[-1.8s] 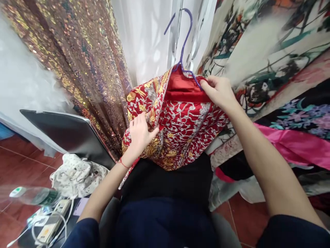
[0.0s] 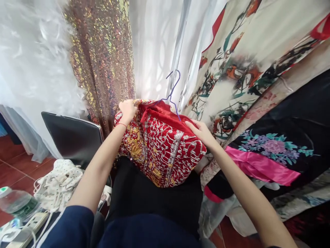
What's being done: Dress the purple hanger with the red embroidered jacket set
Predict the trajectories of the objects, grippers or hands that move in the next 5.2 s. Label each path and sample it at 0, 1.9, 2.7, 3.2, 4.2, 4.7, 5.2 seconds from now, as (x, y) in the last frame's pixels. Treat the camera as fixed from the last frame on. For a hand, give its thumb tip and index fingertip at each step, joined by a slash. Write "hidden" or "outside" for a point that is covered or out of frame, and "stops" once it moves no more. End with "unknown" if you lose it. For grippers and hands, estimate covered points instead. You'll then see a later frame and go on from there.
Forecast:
red and gold embroidered jacket: (132, 138) (185, 134) (183, 133) (183, 136) (189, 131) (189, 131) (177, 152)
red embroidered skirt: (166, 148) (161, 147) (160, 146) stops
left hand: (137, 104)/(134, 105) (143, 106)/(141, 104) (154, 100)/(144, 100) (147, 99)/(141, 95) unknown
right hand: (185, 121)/(180, 124) (188, 147)/(188, 143) (183, 147)/(183, 144) (182, 147)/(182, 142) (191, 142)/(191, 139) (190, 142)/(189, 140) (194, 122)/(187, 127)

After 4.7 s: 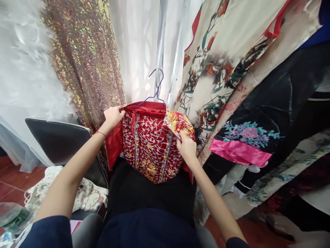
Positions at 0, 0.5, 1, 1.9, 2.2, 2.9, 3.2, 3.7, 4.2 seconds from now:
red and gold embroidered jacket: (178, 127) (165, 148) (161, 135) (167, 132) (160, 139) (161, 138) (158, 136) (158, 136) (160, 132)
left hand: (123, 111)/(121, 112) (128, 100)/(128, 109) (144, 125)/(138, 125) (120, 99)/(121, 102) unknown
right hand: (179, 137)/(179, 136) (178, 118)/(174, 123) (159, 135)/(158, 136) (188, 109)/(195, 113) (178, 128)/(187, 127) (192, 121)/(197, 120) (166, 143)/(176, 135) (160, 155)/(164, 149) (158, 169)/(158, 169)

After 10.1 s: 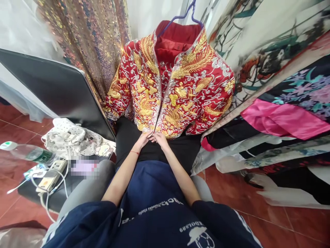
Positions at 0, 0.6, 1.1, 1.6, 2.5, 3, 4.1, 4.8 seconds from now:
red and gold embroidered jacket: (166, 86) (166, 87) (165, 88) (165, 89) (162, 91) (162, 92) (161, 97) (164, 101)
left hand: (153, 130)/(153, 131) (154, 133)/(152, 134) (154, 132)/(152, 131) (150, 130)/(142, 128) (153, 125)/(152, 127) (152, 123)/(151, 125) (158, 127)/(159, 129) (157, 126)/(155, 130)
right hand: (152, 134)/(152, 136) (152, 134)/(153, 137) (152, 126)/(151, 127) (156, 116)/(155, 119) (149, 121)/(150, 128) (149, 98)/(148, 106) (165, 62)/(162, 73) (164, 67)/(165, 88)

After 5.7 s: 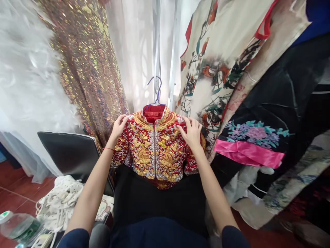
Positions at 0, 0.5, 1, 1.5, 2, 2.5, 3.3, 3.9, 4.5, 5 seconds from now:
red and gold embroidered jacket: (155, 145) (154, 142) (155, 134) (157, 145) (157, 146) (156, 145) (157, 139) (158, 138) (158, 138) (161, 137)
left hand: (127, 117)/(128, 117) (127, 114)/(127, 115) (126, 105)/(127, 107) (127, 118)/(127, 122) (129, 120)/(128, 122) (130, 122)/(130, 123) (152, 144)/(148, 145) (156, 161)/(155, 165) (152, 168)/(151, 174) (147, 175)/(143, 182)
right hand: (178, 124)/(183, 116) (183, 125)/(183, 120) (189, 107)/(186, 107) (191, 119)/(189, 127) (184, 125)/(189, 120) (158, 125)/(157, 132) (157, 150)/(157, 156) (155, 162)/(154, 165) (153, 173)/(154, 173) (155, 175)/(158, 174)

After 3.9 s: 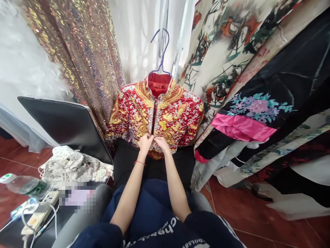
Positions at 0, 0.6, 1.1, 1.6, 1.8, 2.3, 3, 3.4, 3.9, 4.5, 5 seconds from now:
red and gold embroidered jacket: (156, 115) (156, 115) (158, 114) (157, 116) (157, 117) (160, 120) (170, 123) (171, 125) (178, 131) (208, 124) (176, 142)
red embroidered skirt: (154, 118) (154, 118) (154, 118) (154, 118) (154, 118) (154, 118) (154, 118) (149, 124) (150, 125) (151, 123) (145, 117)
purple hanger: (161, 63) (161, 63) (161, 63) (161, 63) (161, 63) (161, 63) (161, 63) (160, 65) (158, 67) (158, 65) (156, 68)
left hand: (152, 136)/(151, 140) (149, 143)/(147, 148) (144, 148)/(140, 154) (137, 142)/(134, 147) (133, 134)/(126, 134) (118, 108)/(117, 104) (128, 82)/(127, 80) (158, 79)/(154, 72) (140, 84)/(141, 86) (142, 88)/(141, 84) (166, 152)/(167, 139)
right hand: (152, 138)/(151, 141) (149, 147)/(150, 148) (151, 149)/(153, 149) (172, 98)/(170, 98) (172, 83)/(174, 89) (172, 85)/(173, 94) (171, 86)/(172, 95) (171, 87)/(173, 94) (189, 100)/(189, 107) (249, 84)/(233, 102) (159, 136)/(160, 126)

